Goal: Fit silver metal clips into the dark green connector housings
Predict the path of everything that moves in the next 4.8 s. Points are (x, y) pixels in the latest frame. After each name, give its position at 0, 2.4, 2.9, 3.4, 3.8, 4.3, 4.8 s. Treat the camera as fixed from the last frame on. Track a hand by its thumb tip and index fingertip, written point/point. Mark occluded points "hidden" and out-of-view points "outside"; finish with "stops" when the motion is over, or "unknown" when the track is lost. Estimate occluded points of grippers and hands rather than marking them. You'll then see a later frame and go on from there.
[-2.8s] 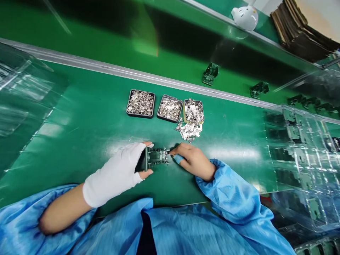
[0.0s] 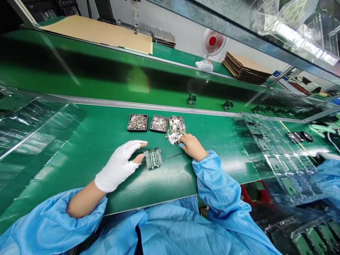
right hand: (183, 143)/(179, 145) (163, 149)/(164, 146) (165, 149)/(163, 147) (157, 151)/(154, 151) stops

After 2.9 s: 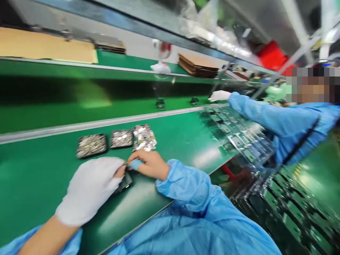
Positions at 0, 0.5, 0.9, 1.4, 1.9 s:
left hand: (119, 168)/(118, 167) (113, 174)/(120, 169) (114, 174)/(120, 170) (113, 174)/(121, 168) (114, 170)/(122, 170)
right hand: (129, 164)/(127, 163) (120, 170)/(117, 172) (122, 170)/(117, 173) (122, 171)/(119, 173) (119, 171)/(118, 173)

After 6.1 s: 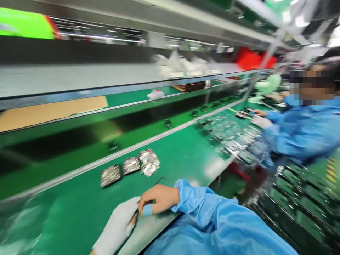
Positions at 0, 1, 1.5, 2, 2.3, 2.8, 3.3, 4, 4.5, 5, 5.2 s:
dark green connector housing: (134, 219) (109, 145) (118, 141) stops
dark green connector housing: hidden hidden hidden hidden outside outside (119, 203) (124, 202) stops
left hand: (141, 215)/(143, 205) (111, 144)/(108, 138) unknown
right hand: (139, 214)/(136, 214) (134, 239)/(135, 242) (131, 227)/(130, 234) (128, 223)/(127, 231) (125, 225)/(127, 230) (116, 213)/(113, 211) (124, 193)/(120, 195) (121, 203)/(115, 200) (121, 213)/(114, 201) stops

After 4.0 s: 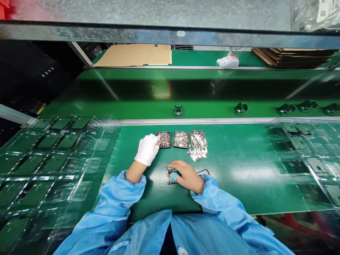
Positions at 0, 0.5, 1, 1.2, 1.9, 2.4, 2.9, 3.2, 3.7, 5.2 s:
dark green connector housing: (173, 176) (174, 175) (174, 175) (174, 175) (172, 170) (174, 168) (175, 169) (172, 172) (172, 174) (171, 169)
small silver metal clip: hidden hidden (155, 142) (156, 144) (169, 171) (171, 185) hidden hidden hidden hidden
left hand: (159, 141)/(159, 141) (157, 141)/(157, 142) (155, 141)/(155, 144) (154, 142)/(155, 144) (168, 171)/(168, 172) (173, 186)/(170, 189) (177, 175)/(172, 158) (175, 175)/(174, 163) (175, 177)/(175, 167) (172, 172)/(168, 158)
right hand: (171, 174)/(166, 167) (169, 182)/(165, 167) (168, 182)/(165, 167) (169, 182)/(165, 166) (174, 175)/(168, 173) (172, 187)/(172, 188) (185, 165)/(183, 167) (181, 172)/(178, 173) (181, 172)/(177, 173) (186, 141)/(182, 142)

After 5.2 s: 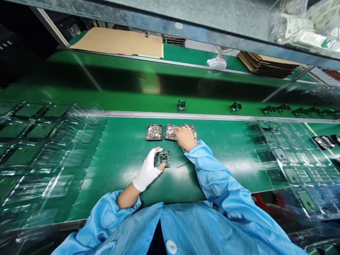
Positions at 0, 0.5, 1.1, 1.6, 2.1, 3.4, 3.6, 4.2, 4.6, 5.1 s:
dark green connector housing: (163, 159) (164, 159) (164, 159) (164, 159) (162, 161) (164, 164) (165, 165) (161, 171) (163, 174) (162, 164)
left hand: (164, 162)/(160, 149) (157, 155)/(155, 147) (157, 154)/(155, 147) (157, 154)/(155, 148) (160, 158)/(160, 156) (166, 166)/(167, 155) (165, 166)/(167, 156) (163, 165)/(163, 163) (159, 168)/(159, 169) (164, 167)/(161, 154)
right hand: (178, 134)/(174, 135) (177, 134)/(174, 135) (179, 133)/(174, 131) (179, 132)/(175, 132) (167, 154)/(167, 154) (172, 161)/(170, 163) (173, 161)/(170, 162) (170, 164)/(166, 165) (167, 169)/(162, 170) (176, 164)/(172, 163)

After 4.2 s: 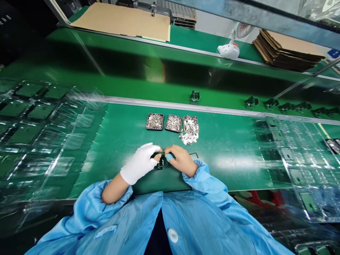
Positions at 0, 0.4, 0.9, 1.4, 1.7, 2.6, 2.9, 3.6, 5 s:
dark green connector housing: (159, 161) (161, 164) (161, 154) (164, 156) (163, 157) (163, 154) (164, 156) (165, 159) (165, 162)
black L-shaped hex key: (193, 154) (193, 154) (193, 154) (176, 152) (173, 151) (185, 152) (191, 153) stops
left hand: (161, 155)/(162, 154) (157, 158)/(157, 160) (162, 158)/(160, 144) (161, 162)/(161, 146) (161, 162)/(161, 146) (161, 161)/(159, 148) (164, 166)/(159, 145) (166, 168)/(165, 150) (165, 151)/(164, 152)
right hand: (169, 155)/(165, 156) (165, 160)/(160, 160) (175, 156)/(171, 154) (182, 155)/(176, 153) (178, 155)/(173, 155) (177, 153)/(175, 151) (168, 164)/(166, 161) (201, 135)/(199, 134) (172, 156)/(166, 155)

